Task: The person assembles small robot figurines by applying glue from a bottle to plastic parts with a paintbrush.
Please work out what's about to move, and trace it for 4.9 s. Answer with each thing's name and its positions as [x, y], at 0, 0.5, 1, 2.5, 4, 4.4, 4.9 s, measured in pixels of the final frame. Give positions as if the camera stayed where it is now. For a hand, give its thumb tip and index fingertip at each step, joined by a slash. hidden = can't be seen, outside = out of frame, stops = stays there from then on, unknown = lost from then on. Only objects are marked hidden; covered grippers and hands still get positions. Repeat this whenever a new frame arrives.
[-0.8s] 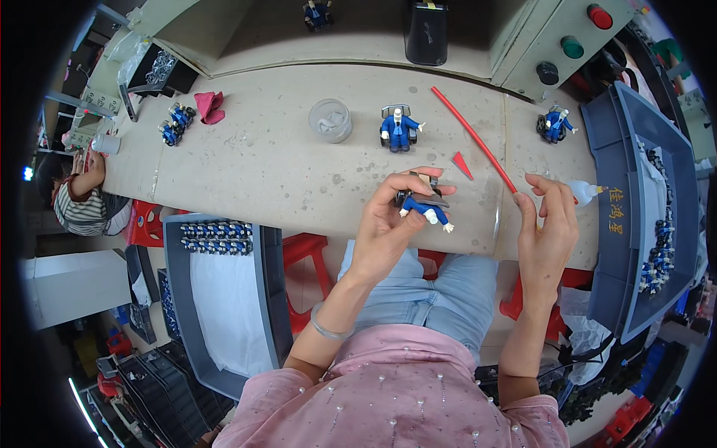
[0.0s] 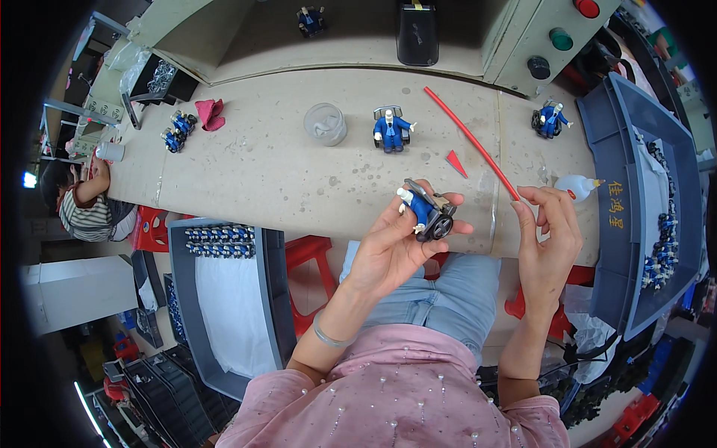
blue-suited figurine in wheelchair: [427, 211] [411, 214] [415, 211] [432, 218] [408, 208] [367, 181] [394, 191]
left hand: [408, 207]/[427, 188] [400, 205]/[446, 196] [400, 208]/[447, 200] [430, 232]/[429, 204] [411, 215]/[407, 195] [370, 191]/[363, 169] [389, 201]/[387, 178]
right hand: [524, 204]/[528, 194] [493, 218]/[495, 208] [486, 218]/[488, 207] [461, 216]/[462, 200] [447, 217]/[443, 205] unknown

